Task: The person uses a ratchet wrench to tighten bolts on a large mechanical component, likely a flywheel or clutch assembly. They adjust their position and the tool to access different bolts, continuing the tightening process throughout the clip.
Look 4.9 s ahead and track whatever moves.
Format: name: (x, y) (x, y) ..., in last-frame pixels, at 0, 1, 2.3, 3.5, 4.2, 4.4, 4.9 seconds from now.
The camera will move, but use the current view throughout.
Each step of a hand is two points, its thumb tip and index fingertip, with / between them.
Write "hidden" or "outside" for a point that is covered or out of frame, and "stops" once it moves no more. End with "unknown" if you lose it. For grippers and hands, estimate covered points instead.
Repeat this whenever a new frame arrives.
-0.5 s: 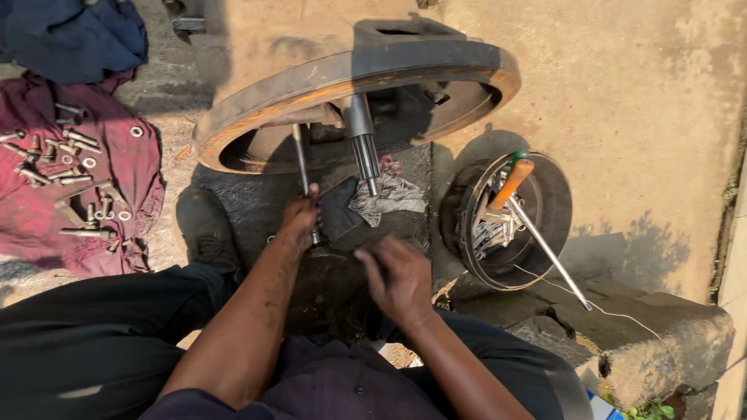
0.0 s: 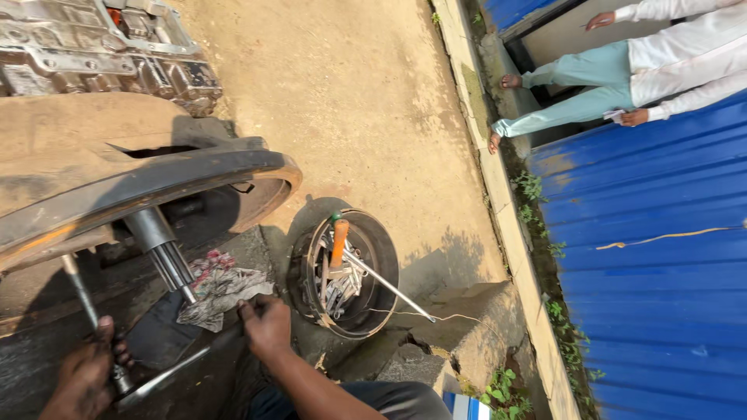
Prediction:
ratchet wrench with long extension bar: (158, 379) (173, 367) (168, 374) (98, 263) (108, 289) (191, 350) (150, 398)
left hand: (113, 307)/(126, 331) (115, 292)/(128, 318) (114, 305)/(123, 327) (102, 273)/(110, 286) (139, 284)/(151, 304) (142, 284)/(158, 304) (139, 310)/(147, 324)
right hand: (236, 311)/(245, 320) (238, 320)/(235, 311) (252, 309)/(241, 307) (103, 259)/(91, 262) (189, 312)/(178, 313) (253, 283)/(246, 283) outside

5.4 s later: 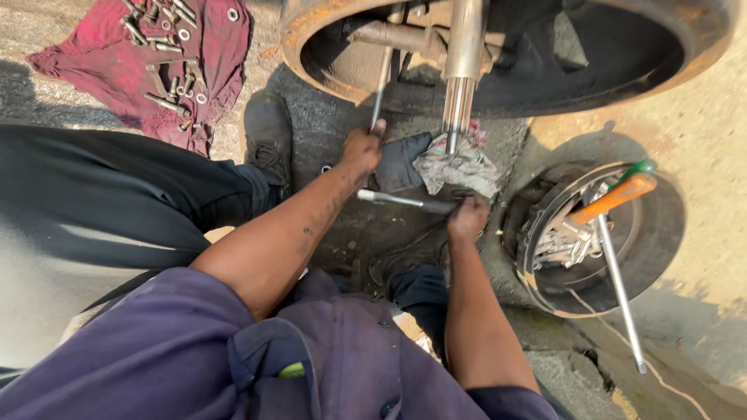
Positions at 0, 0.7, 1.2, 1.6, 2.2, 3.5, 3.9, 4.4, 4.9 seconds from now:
ratchet wrench with long extension bar: (389, 198) (400, 201) (369, 194) (388, 196) (398, 197) (369, 200) (393, 197) (377, 200) (385, 198)
left hand: (383, 123)/(375, 145) (386, 141)/(385, 142) (384, 129)/(379, 139) (386, 115)/(384, 139) (394, 124)/(390, 142) (389, 112)/(384, 132) (389, 110)/(391, 132) (388, 127)/(388, 128) (386, 115)/(385, 135)
right hand: (471, 197)/(460, 195) (483, 191)/(480, 190) (423, 223)/(412, 214) (470, 192)/(469, 186) (484, 182)/(474, 187) (414, 227)/(403, 223) (475, 187)/(466, 185) (410, 223)/(409, 214) (463, 176)/(455, 172)

